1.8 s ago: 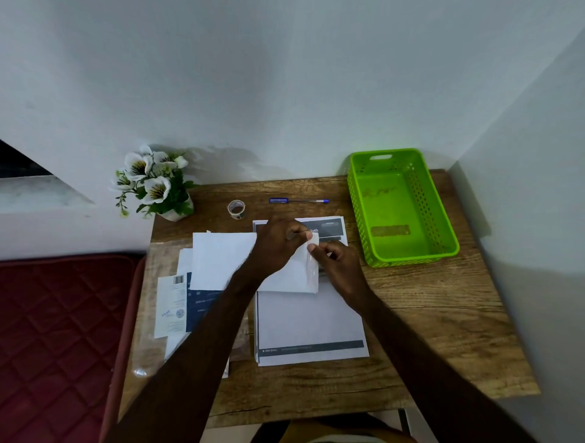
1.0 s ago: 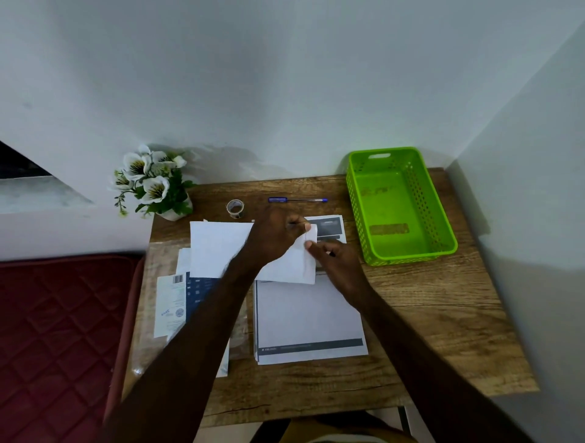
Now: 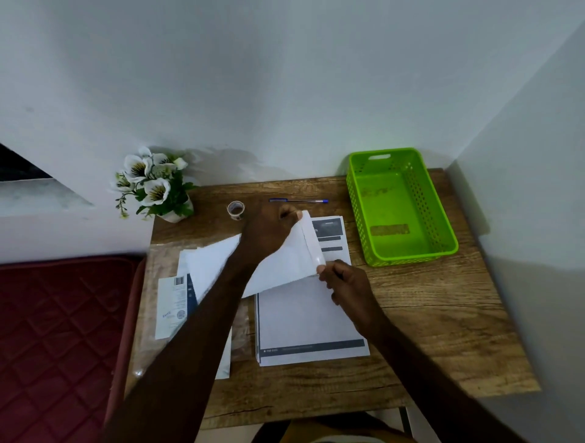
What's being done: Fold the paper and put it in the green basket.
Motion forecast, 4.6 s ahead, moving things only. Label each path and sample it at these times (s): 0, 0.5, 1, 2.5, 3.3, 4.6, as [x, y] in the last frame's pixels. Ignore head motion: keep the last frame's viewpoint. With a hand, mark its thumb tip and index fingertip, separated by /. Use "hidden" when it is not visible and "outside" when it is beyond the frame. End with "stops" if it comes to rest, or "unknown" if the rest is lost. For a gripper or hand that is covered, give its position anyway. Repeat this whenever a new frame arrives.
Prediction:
white envelope: [255, 259] [285, 284] [296, 294] stops
small tape roll: [236, 210] [236, 210] [236, 210] [268, 227] [279, 239] [233, 216]
small green piece of tape: hidden hidden hidden hidden [285, 236] [306, 237]
left hand: [297, 212]/[297, 221] [260, 214]/[265, 221] [263, 232]/[261, 238] [265, 232]/[267, 230] [278, 244]/[278, 239] [240, 221]/[232, 215]
right hand: [319, 267]/[317, 278] [319, 217]/[316, 228] [309, 246]/[304, 234] [292, 230]/[293, 221] [292, 237]/[292, 234] [305, 242]/[304, 244]

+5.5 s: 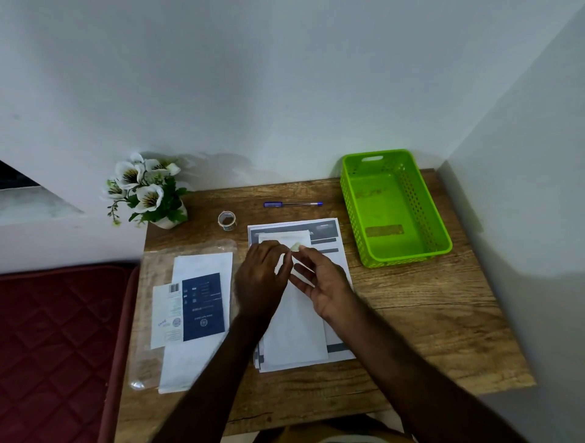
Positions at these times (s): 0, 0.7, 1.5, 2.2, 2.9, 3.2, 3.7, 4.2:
left hand: [289, 256]/[283, 249] [287, 243]/[286, 247] [292, 238]/[291, 241] [297, 239]/[292, 240] [297, 230]/[295, 235] stops
right hand: [299, 247]/[296, 249] [308, 251]/[309, 255] [303, 242]/[304, 251] [301, 238]/[303, 252] [299, 242]/[304, 253] [299, 240]/[303, 254] [300, 231]/[302, 255] [300, 240]/[302, 257]

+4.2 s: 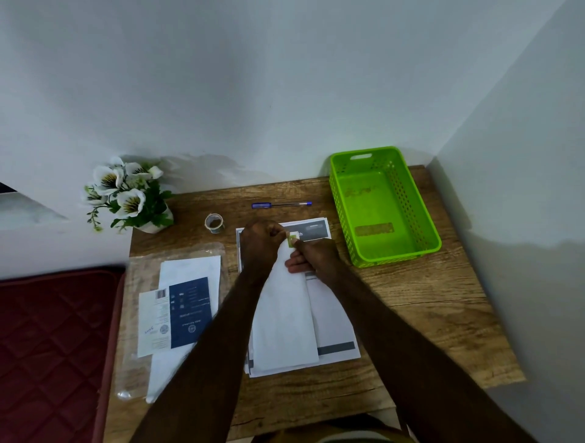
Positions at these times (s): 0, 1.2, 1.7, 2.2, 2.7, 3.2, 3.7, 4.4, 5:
left hand: [284, 231]/[283, 232] [286, 232]/[282, 234] [284, 231]/[283, 234] [262, 238]/[252, 231] [265, 243]/[252, 235] [266, 243]/[254, 238] [264, 239]/[257, 245] [260, 233]/[262, 231] [257, 231]/[260, 230]
right hand: [290, 241]/[292, 258] [292, 235]/[292, 260] [290, 251]/[291, 259] [290, 251]/[292, 260] [288, 250]/[293, 259] [288, 249]/[294, 261] [289, 248]/[295, 261] [294, 233]/[293, 243] [292, 242]/[290, 235]

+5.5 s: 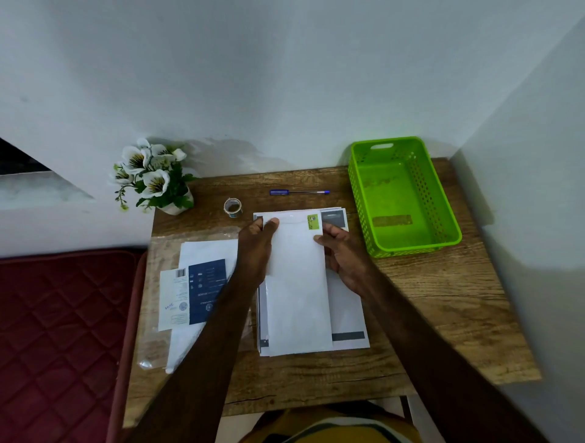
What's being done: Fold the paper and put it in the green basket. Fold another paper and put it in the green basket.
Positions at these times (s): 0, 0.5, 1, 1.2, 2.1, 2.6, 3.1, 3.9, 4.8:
white envelope: [297, 280] [296, 272] [304, 263] [370, 215] [403, 209] stops
small green piece of tape: [314, 222] [310, 210] [309, 197] [352, 135] hidden hidden hidden hidden hidden
printed sheet titled Store Kitchen Cloth: [342, 297] [342, 297] [342, 297] [342, 297] [342, 297] [342, 297] [342, 297] [303, 276] [306, 280]
left hand: [275, 218]/[278, 216] [270, 211]/[274, 207] [271, 205]/[274, 202] [266, 205]/[272, 201] [269, 234]/[280, 233] [297, 267]/[293, 257] [288, 271]/[277, 252] stops
right hand: [313, 240]/[308, 227] [311, 309]/[307, 296] [332, 298]/[328, 288] [404, 248]/[402, 231] [382, 228]/[386, 210] [323, 250]/[320, 235] [305, 241]/[316, 203] [302, 245]/[310, 214] [316, 226]/[315, 215]

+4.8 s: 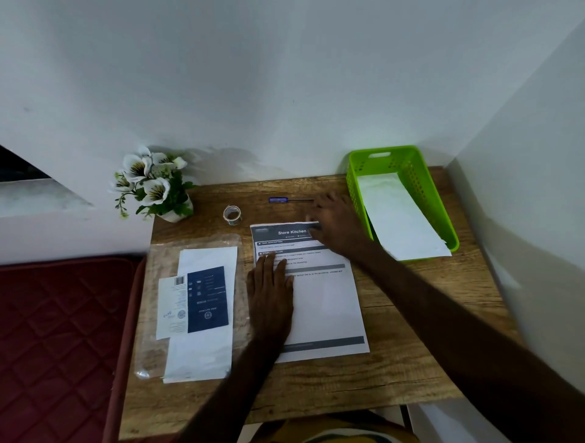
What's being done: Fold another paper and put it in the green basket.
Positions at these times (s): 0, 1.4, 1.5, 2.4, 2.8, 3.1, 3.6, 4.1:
printed sheet titled Store Kitchen Cloth: [307, 288] [307, 293] [307, 292] [308, 291] [307, 292] [307, 294] [304, 275] [301, 277]
left hand: [288, 279]/[280, 262] [289, 274]/[279, 251] [288, 273]/[277, 251] [286, 274]/[274, 251] [282, 272]/[272, 248] [282, 271]/[271, 247] [281, 275]/[268, 247] [281, 278]/[273, 256]
right hand: [315, 234]/[314, 223] [293, 270]/[290, 249] [293, 269]/[292, 246] [298, 271]/[308, 242] [297, 269]/[300, 238] [293, 261]/[297, 247] [305, 251]/[302, 246] [300, 267]/[291, 252]

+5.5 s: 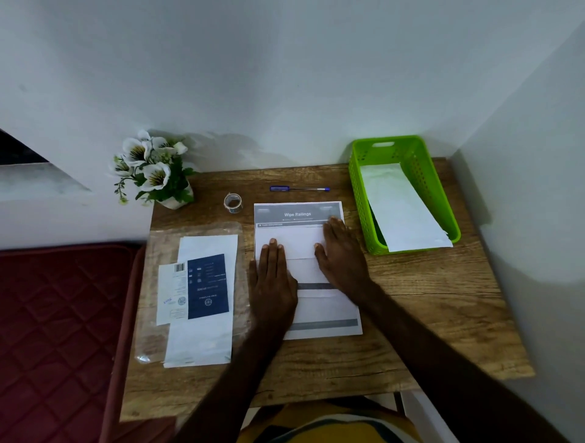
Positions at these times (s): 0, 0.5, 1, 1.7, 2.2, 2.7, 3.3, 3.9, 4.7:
printed sheet titled Store Kitchen Cloth: [304, 261] [305, 261] [305, 261] [304, 266] [299, 248] stops
left hand: [286, 272]/[277, 248] [286, 272]/[273, 245] [287, 271]/[271, 245] [288, 270]/[273, 244] [293, 272]/[277, 245] [287, 270]/[271, 247] [285, 270]/[271, 248] [287, 270]/[272, 247] [253, 250]/[245, 232]
right hand: [318, 245]/[327, 227] [302, 256]/[311, 224] [308, 247]/[303, 218] [305, 249]/[306, 232] [311, 244]/[307, 234] [306, 264]/[308, 249] [305, 258]/[307, 235] [323, 253]/[334, 235] [321, 272]/[318, 258]

